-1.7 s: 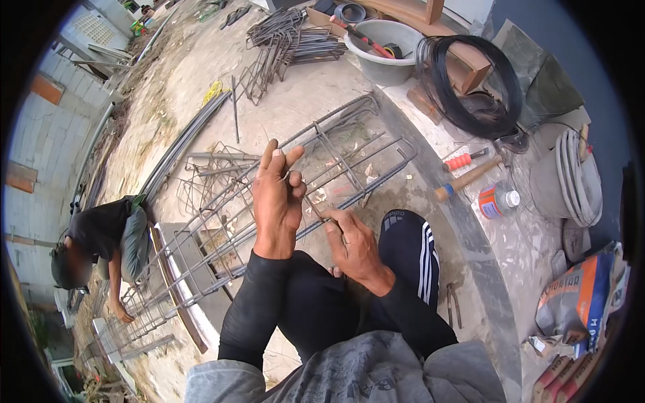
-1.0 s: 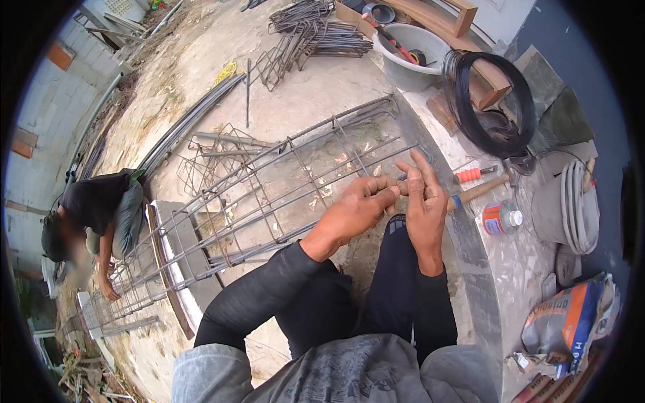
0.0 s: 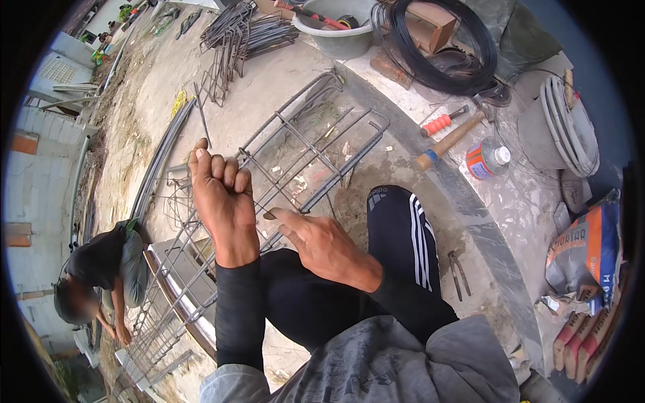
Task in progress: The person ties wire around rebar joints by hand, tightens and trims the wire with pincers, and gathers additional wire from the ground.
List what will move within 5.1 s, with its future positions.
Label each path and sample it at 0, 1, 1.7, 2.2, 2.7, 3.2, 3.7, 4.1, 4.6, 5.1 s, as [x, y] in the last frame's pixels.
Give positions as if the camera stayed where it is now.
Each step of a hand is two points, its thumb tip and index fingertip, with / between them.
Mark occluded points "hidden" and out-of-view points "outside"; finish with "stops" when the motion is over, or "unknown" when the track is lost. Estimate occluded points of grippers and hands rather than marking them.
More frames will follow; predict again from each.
length of thin tie wire: [247, 196] [307, 206] [399, 134] [334, 164] [336, 172] [341, 175] [340, 172] [343, 170] [335, 181] [330, 182]
left hand: [198, 149]/[204, 140] [157, 121]/[161, 112] [327, 166]/[323, 173] [337, 170]/[337, 180] [336, 171]/[338, 178] [338, 169]/[339, 179] [338, 165]/[341, 176] [339, 168]/[335, 182] stops
right hand: [287, 232]/[276, 207] [380, 238]/[387, 232] [469, 110]/[457, 96] [346, 143]/[341, 142] [335, 163]/[333, 156] [345, 175]/[345, 176] [343, 172]/[346, 180] [353, 177]/[355, 178] [335, 197]/[330, 186] [328, 198]/[325, 192]

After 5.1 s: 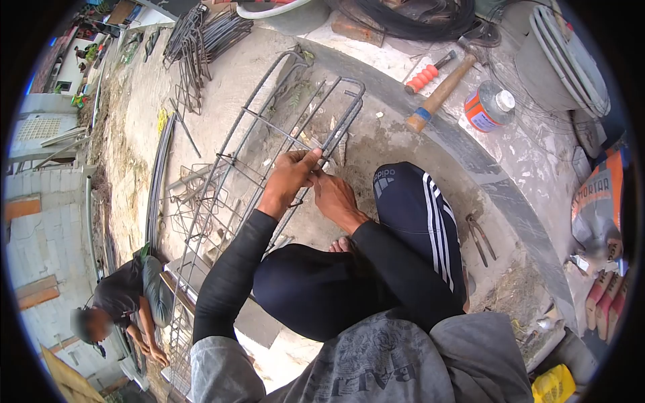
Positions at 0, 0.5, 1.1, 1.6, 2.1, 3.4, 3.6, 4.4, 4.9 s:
length of thin tie wire: [316, 167] [330, 174] [305, 162] [304, 151] [294, 152] [308, 149] [316, 154] [325, 157] [325, 158]
left hand: [320, 151]/[319, 165] [319, 152]/[315, 161] [314, 158]/[309, 156] [321, 156]/[319, 158] [317, 154]/[312, 158] [315, 160]/[315, 161] [311, 154]/[316, 164] stops
right hand: [318, 184]/[315, 178] [355, 207]/[350, 201] [284, 147]/[284, 145] [299, 149]/[293, 145] [285, 154]/[281, 154] [297, 143]/[293, 147] [313, 165]/[317, 159] [329, 155]/[336, 157] [334, 154]/[328, 163]

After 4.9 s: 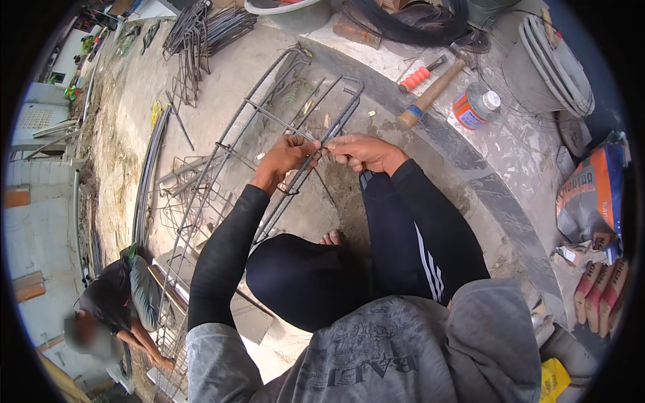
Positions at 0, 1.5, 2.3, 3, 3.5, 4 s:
steel pincers: hidden [445, 184] [350, 155] [352, 169] [356, 167] [352, 160]
right hand: [331, 144]/[325, 154] [455, 211]/[453, 191] [390, 169]/[369, 140] [360, 200]/[365, 175] [367, 188]/[378, 193] [367, 190]/[377, 191]

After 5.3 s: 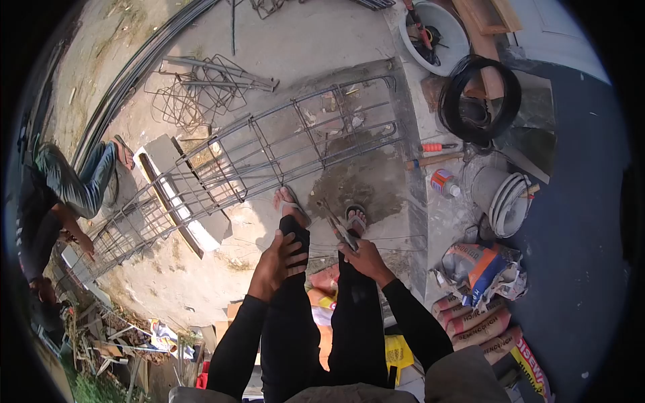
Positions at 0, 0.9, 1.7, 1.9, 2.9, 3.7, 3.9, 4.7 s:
steel pincers: [338, 225] [444, 154] [445, 144] stops
length of thin tie wire: hidden hidden [401, 173] [399, 173] [346, 113] [356, 110] [358, 109] [351, 106]
left hand: [287, 232]/[293, 234] [322, 206]/[328, 211] [400, 175]/[409, 180] [401, 178]/[407, 183] [333, 113]/[328, 109] [351, 109]/[345, 118] [348, 110]/[343, 116] [348, 113]/[343, 115]
right hand: [340, 246]/[344, 248] [444, 166]/[452, 155] [406, 153]/[394, 162] [400, 148]/[388, 156] [367, 111]/[365, 115] [367, 109]/[361, 114] [374, 108]/[368, 114] [363, 94]/[363, 95]

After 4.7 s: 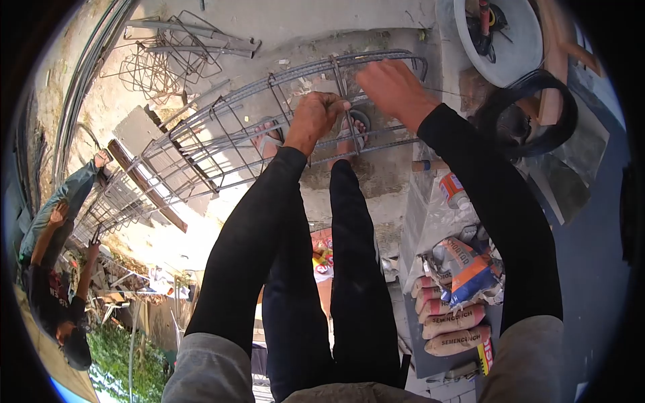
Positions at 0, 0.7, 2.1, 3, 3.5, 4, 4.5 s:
length of thin tie wire: [353, 97] [348, 99] [349, 108] [351, 104] [345, 112] [343, 115] hidden
right hand: [373, 84]/[373, 86] [354, 92]/[357, 84] [352, 110]/[351, 115] [355, 111]/[359, 111] [336, 136]/[337, 119] [333, 132]/[341, 116] [320, 136]/[330, 121]

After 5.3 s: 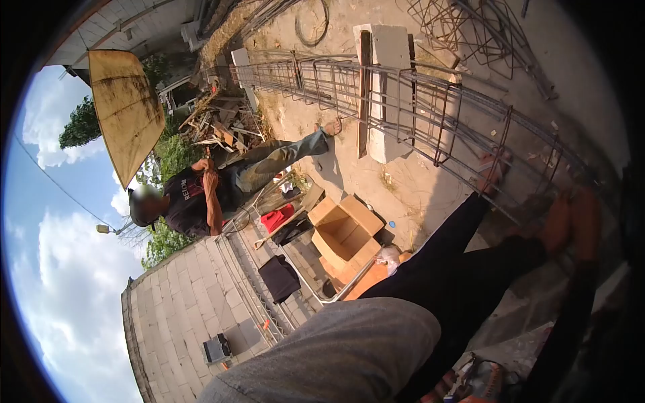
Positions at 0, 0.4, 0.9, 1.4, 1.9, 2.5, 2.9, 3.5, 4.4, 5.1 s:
steel pincers: [587, 328] [587, 328] [587, 328] [587, 328] [587, 328] [587, 328] [587, 328] [584, 336] [573, 318] [581, 270]
left hand: [573, 215]/[572, 195] [574, 224]/[575, 208] [574, 227]/[583, 209] [571, 227]/[570, 221] [573, 228]/[573, 223] [575, 225]/[571, 218] [577, 225]/[570, 214] [579, 229]/[568, 221] [576, 226]/[572, 218] [577, 226]/[573, 218]
right hand: [576, 199]/[580, 191] [581, 199]/[586, 193] [588, 192]/[585, 179] [581, 223]/[586, 220] [573, 234]/[571, 231] [571, 243]/[567, 240] [579, 253]/[572, 250] [572, 330]/[579, 336] [550, 332]/[564, 317] [572, 304]/[589, 271]

